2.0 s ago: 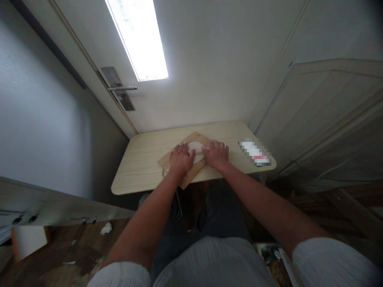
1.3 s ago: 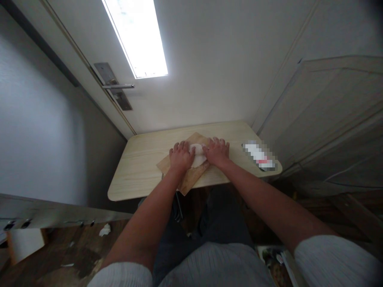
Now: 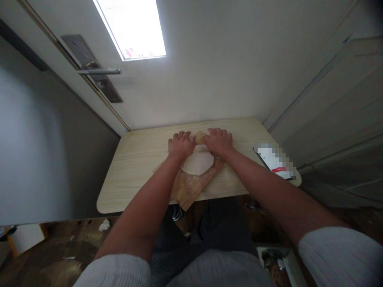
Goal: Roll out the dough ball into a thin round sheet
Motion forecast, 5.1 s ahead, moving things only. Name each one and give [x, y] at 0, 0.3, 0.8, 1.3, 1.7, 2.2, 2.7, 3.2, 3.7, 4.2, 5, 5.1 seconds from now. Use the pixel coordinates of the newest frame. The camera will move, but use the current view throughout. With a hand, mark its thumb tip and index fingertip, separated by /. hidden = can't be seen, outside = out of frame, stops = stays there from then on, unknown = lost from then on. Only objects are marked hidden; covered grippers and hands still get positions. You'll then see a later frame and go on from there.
wooden rolling pin: [200, 147] [200, 146] [200, 145] [201, 148] [202, 152] [204, 160] [219, 161] [221, 162] [219, 162] [219, 159] [217, 152] [217, 153]
left hand: [194, 137]/[191, 134] [193, 134]/[190, 131] [193, 133]/[190, 131] [195, 139]/[190, 136] [197, 147]/[192, 144] [198, 165]/[193, 154] [212, 166]/[211, 158] [215, 151]/[209, 150] [213, 153]/[211, 146] [213, 148]/[211, 142] [211, 140]/[209, 136] [211, 141]/[209, 137]
right hand: [205, 136]/[209, 130] [204, 133]/[209, 127] [204, 133]/[209, 127] [207, 138]/[210, 132] [209, 145]/[213, 141] [213, 160]/[216, 156] [231, 164]/[233, 161] [230, 164]/[231, 163] [230, 156]/[231, 151] [228, 149]/[227, 143] [226, 142]/[226, 136] [227, 143]/[226, 137]

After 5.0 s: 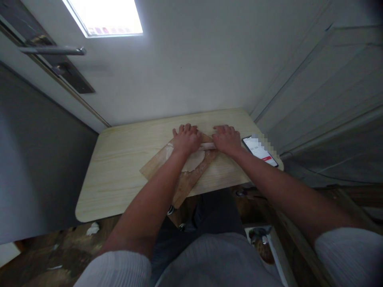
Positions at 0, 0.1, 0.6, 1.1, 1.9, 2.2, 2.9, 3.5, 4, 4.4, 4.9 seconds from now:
left hand: [200, 133]/[198, 129] [200, 134]/[199, 131] [203, 146]/[200, 139] [201, 143]/[197, 135] [198, 125]/[195, 124] [198, 125]/[195, 124] [203, 147]/[196, 140] [202, 144]/[196, 137] [200, 129]/[195, 124] [199, 125]/[194, 120] [201, 136]/[195, 130]
right hand: [216, 135]/[215, 128] [216, 136]/[216, 130] [218, 146]/[218, 141] [217, 142]/[217, 137] [212, 131]/[213, 124] [212, 131]/[212, 125] [215, 149]/[217, 142] [214, 146]/[216, 138] [211, 134]/[212, 126] [208, 130]/[211, 122] [211, 140]/[212, 134]

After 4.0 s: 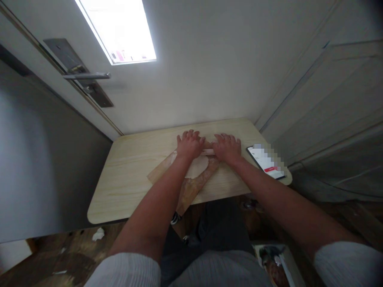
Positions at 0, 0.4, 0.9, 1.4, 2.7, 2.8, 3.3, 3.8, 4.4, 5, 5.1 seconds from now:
wooden rolling pin: [208, 152] [207, 150] [209, 155] [212, 161] [210, 157] [211, 159] [202, 162] [190, 155] [188, 154] [185, 153] [185, 152]
left hand: [204, 139]/[200, 133] [203, 135]/[199, 130] [206, 145]/[200, 139] [207, 156]/[202, 148] [207, 150]/[201, 143] [208, 156]/[202, 147] [196, 168]/[194, 161] [187, 163]/[184, 157] [181, 157]/[178, 149] [176, 149]/[175, 145] [175, 148]/[174, 144]
right hand: [215, 143]/[216, 136] [212, 139]/[215, 132] [215, 149]/[217, 143] [217, 161]/[219, 152] [216, 154]/[217, 146] [217, 160]/[218, 150] [212, 165]/[211, 156] [197, 144]/[198, 141] [193, 142]/[193, 136] [188, 136]/[189, 131] [187, 136]/[189, 130]

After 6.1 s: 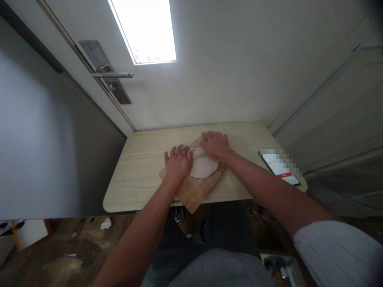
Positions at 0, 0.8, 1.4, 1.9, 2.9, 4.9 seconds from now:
wooden rolling pin: [197, 154] [198, 153] [193, 150] [195, 151] [201, 163] [186, 152]
left hand: [191, 153]/[189, 147] [193, 155]/[189, 148] [186, 144]/[186, 142] [188, 148]/[187, 144] [196, 167]/[190, 161] [179, 147]/[178, 147]
right hand: [202, 140]/[203, 134] [202, 140]/[204, 134] [194, 133]/[199, 127] [197, 136]/[202, 130] [211, 169]/[214, 159] unknown

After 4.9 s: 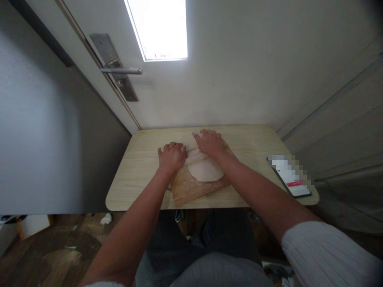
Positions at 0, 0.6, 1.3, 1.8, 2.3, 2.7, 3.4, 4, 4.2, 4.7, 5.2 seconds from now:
wooden rolling pin: [192, 154] [196, 162] [195, 156] [192, 150] [192, 147] [196, 157] [202, 173] [221, 150] [219, 150] [216, 148] [205, 162]
left hand: [185, 148]/[183, 148] [187, 157]/[184, 153] [187, 147]/[185, 146] [186, 143]/[184, 144] [186, 141]/[183, 143] [189, 149]/[187, 145] [195, 179]/[193, 169] [197, 155]/[198, 151] [197, 156]/[198, 151] [195, 158]/[195, 155] [186, 159]/[185, 152]

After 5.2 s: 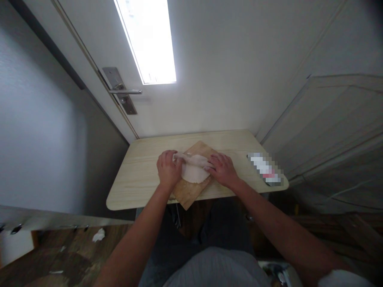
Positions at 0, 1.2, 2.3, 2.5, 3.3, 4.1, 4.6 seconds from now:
wooden rolling pin: [194, 161] [200, 157] [199, 160] [199, 159] [200, 159] [198, 165] [187, 170]
left hand: [179, 158]/[178, 153] [191, 150]/[188, 148] [192, 154]/[193, 148] [192, 151]/[193, 145] [193, 152]/[192, 147] [191, 170]/[188, 167] [179, 178]/[178, 174]
right hand: [206, 168]/[208, 163] [209, 149]/[211, 148] [207, 156]/[209, 149] [207, 152]/[208, 146] [208, 154]/[208, 148] [210, 157]/[208, 156] [195, 155]/[195, 151]

